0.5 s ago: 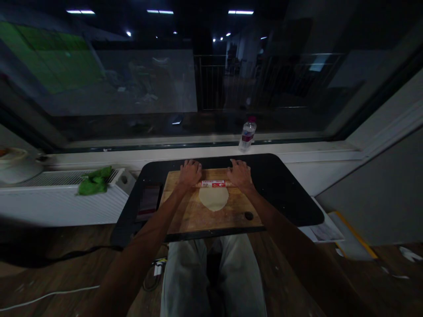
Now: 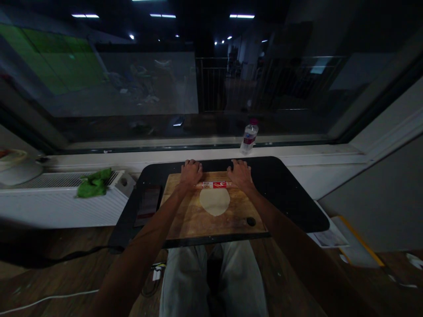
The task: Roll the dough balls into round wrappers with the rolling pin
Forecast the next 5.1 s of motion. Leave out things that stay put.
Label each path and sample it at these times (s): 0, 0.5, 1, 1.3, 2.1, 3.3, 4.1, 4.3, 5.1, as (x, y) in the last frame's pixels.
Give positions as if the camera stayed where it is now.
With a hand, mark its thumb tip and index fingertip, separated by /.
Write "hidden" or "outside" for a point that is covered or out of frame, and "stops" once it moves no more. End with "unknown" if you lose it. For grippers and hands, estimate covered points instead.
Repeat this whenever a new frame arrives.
wooden rolling pin with red and white label: (215, 185) (215, 186) (215, 191) (216, 196) (213, 183) (222, 178) (223, 179) (223, 179) (217, 184)
left hand: (199, 164)/(200, 168) (198, 168)/(199, 170) (199, 181)/(199, 181) (201, 191)/(202, 186) (198, 191)/(189, 179) (227, 202)/(213, 182) (217, 206)/(206, 183) (203, 199)/(199, 186) (194, 202)/(199, 199)
right hand: (230, 167)/(232, 162) (230, 170)/(231, 164) (232, 182)/(230, 175) (233, 189)/(233, 180) (234, 197)/(230, 186) (240, 192)/(239, 182) (240, 193)/(239, 183) (240, 193)/(239, 183) (237, 195)/(232, 184)

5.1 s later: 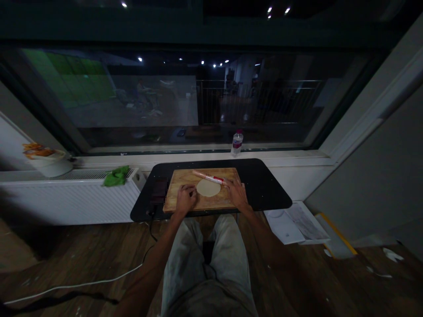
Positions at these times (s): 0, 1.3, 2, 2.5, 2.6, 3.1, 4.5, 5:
left hand: (193, 191)/(198, 189) (194, 192)/(198, 190) (197, 192)/(199, 191) (203, 195)/(198, 189) (203, 195)/(199, 190) (198, 193)/(200, 190) stops

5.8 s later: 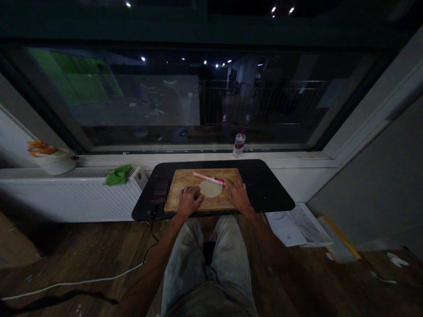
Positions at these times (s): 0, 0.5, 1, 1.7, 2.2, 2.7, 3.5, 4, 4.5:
wooden rolling pin with red and white label: (212, 180) (210, 182) (212, 182) (212, 182) (213, 185) (213, 189) (213, 192) stops
left hand: (200, 195)/(200, 189) (197, 188)/(199, 183) (198, 177)/(200, 177) (201, 171)/(200, 171) (201, 177)/(201, 172) (201, 182)/(201, 178) (201, 188)/(202, 182) stops
right hand: (228, 188)/(224, 179) (227, 189)/(221, 181) (224, 178)/(222, 179) (224, 170)/(227, 164) (225, 179)/(225, 170) (226, 183)/(227, 176) (227, 188)/(228, 180) stops

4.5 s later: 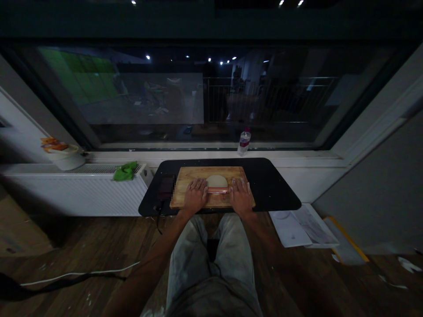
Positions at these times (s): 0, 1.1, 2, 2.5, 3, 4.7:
wooden rolling pin with red and white label: (217, 190) (216, 181) (215, 178) (216, 180) (217, 181) (216, 175)
left hand: (206, 188)/(207, 181) (206, 170)/(206, 166) (204, 165)/(204, 165) (205, 169)/(205, 170) (206, 174)/(204, 175) (205, 169)/(203, 173)
right hand: (232, 188)/(233, 179) (226, 171)/(227, 168) (225, 165)/(226, 163) (225, 169)/(226, 163) (226, 172)/(229, 172) unknown

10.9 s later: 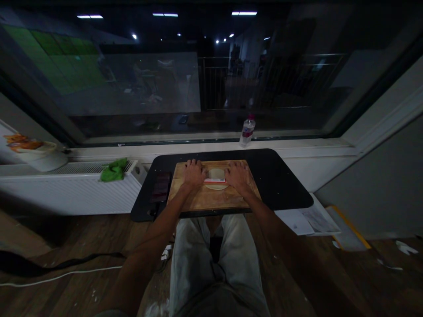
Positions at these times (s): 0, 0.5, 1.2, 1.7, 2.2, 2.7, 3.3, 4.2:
left hand: (202, 168)/(201, 166) (203, 162)/(202, 162) (203, 173)/(200, 172) (202, 177)/(201, 174) (201, 171)/(200, 167) (201, 162)/(202, 159) (203, 157)/(203, 156) (202, 168)/(200, 168)
right hand: (228, 168)/(230, 165) (228, 161)/(228, 162) (227, 173)/(229, 169) (227, 176)/(229, 173) (226, 171)/(229, 167) (226, 160)/(227, 160) (224, 156)/(224, 156) (222, 169)/(223, 167)

